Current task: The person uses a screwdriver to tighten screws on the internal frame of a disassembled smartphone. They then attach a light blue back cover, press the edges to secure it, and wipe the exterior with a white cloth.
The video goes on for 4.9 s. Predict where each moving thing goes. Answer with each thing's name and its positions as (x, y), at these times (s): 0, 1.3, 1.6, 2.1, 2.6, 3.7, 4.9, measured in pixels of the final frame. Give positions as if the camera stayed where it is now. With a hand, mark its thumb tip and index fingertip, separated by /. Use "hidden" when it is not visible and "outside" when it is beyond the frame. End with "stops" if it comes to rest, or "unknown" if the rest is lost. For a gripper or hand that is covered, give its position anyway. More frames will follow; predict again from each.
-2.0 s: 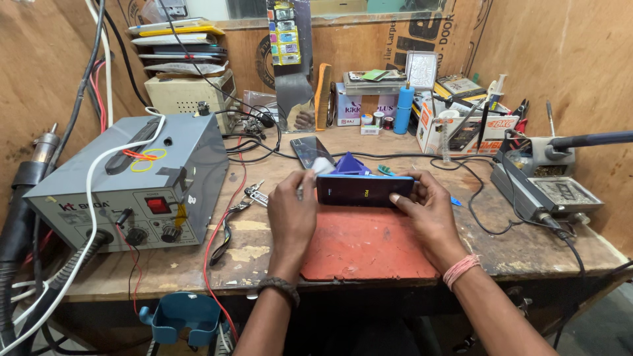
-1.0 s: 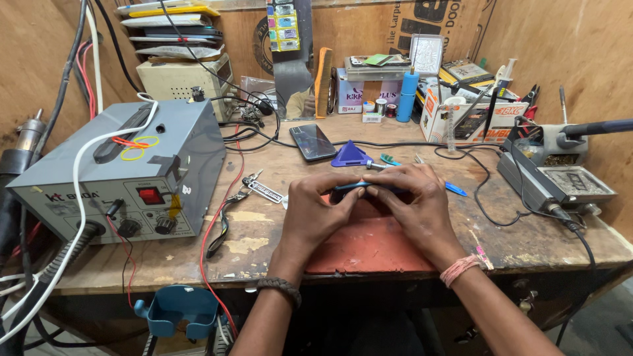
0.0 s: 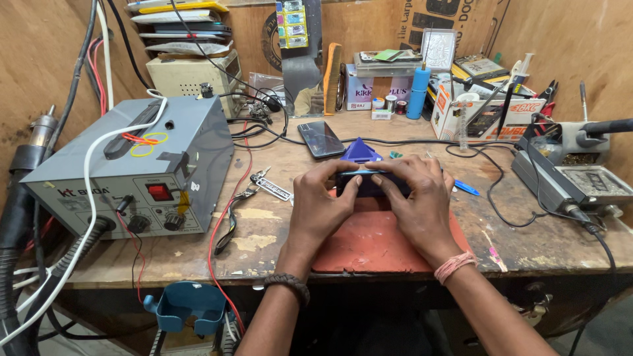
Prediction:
light blue smartphone: (374, 183) (377, 174) (369, 169) (373, 156) (375, 155) (378, 166) (379, 168)
left hand: (359, 176)/(356, 162) (350, 175)/(350, 160) (346, 169)/(347, 150) (391, 163)/(373, 141) (396, 143)/(367, 137) (371, 145)/(360, 135) (367, 154)/(360, 139)
right hand: (374, 181)/(371, 167) (383, 161)/(391, 154) (361, 184)/(373, 160) (379, 177)/(374, 168) (375, 174)/(380, 178) (377, 161)/(383, 167) (383, 163)/(390, 145)

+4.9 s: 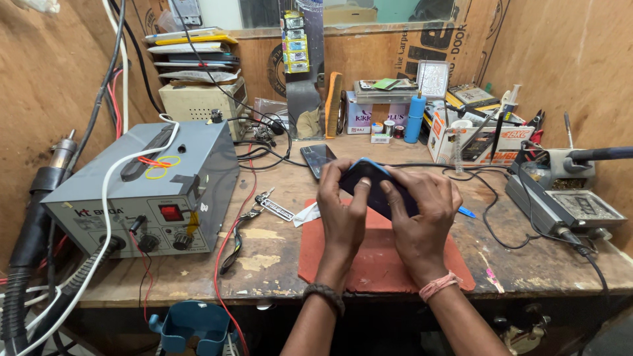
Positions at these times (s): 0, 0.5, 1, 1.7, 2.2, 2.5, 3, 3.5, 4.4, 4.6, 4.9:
light blue smartphone: (380, 191) (384, 191) (384, 194) (387, 193) (386, 198) (384, 200) (384, 205) (386, 206) (384, 200) (376, 196) (376, 196)
white cloth: (308, 214) (308, 214) (308, 214) (308, 214) (308, 214) (308, 214) (308, 214) (308, 214) (333, 203) (340, 203) (351, 203)
left hand: (368, 177)/(361, 164) (374, 178)/(372, 165) (376, 180)/(374, 171) (367, 178)/(366, 172) (363, 184)/(366, 172) (362, 184)/(364, 176) (355, 192)/(358, 182) (358, 190)/(358, 189) (327, 196)/(318, 194) (371, 199)/(369, 196) (328, 191)/(340, 180)
right hand: (383, 186)/(389, 169) (383, 187)/(386, 170) (382, 189)/(386, 175) (386, 185)/(397, 167) (381, 190)/(380, 179) (380, 190)/(378, 181) (366, 192)/(368, 183) (369, 191)/(370, 182) (403, 202)/(427, 180) (399, 192)/(406, 179) (404, 190)/(406, 182)

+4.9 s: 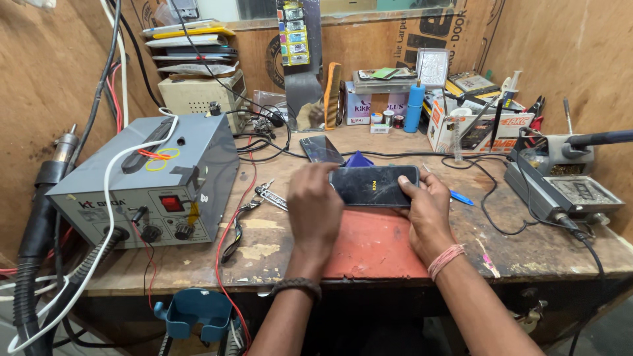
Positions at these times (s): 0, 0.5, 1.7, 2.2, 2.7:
light blue smartphone: (374, 186) (371, 188) (370, 189) (380, 181) (389, 173)
white cloth: (343, 190) (360, 190) (351, 165) (340, 166) (337, 176)
left hand: (325, 180)/(336, 169) (350, 187)/(352, 183) (344, 173)/(351, 160) (349, 180)/(348, 168) (341, 183)/(338, 162)
right hand: (401, 179)/(403, 171) (405, 176)/(397, 175) (391, 167)/(383, 176) (409, 169)/(397, 176) (426, 166)/(411, 174)

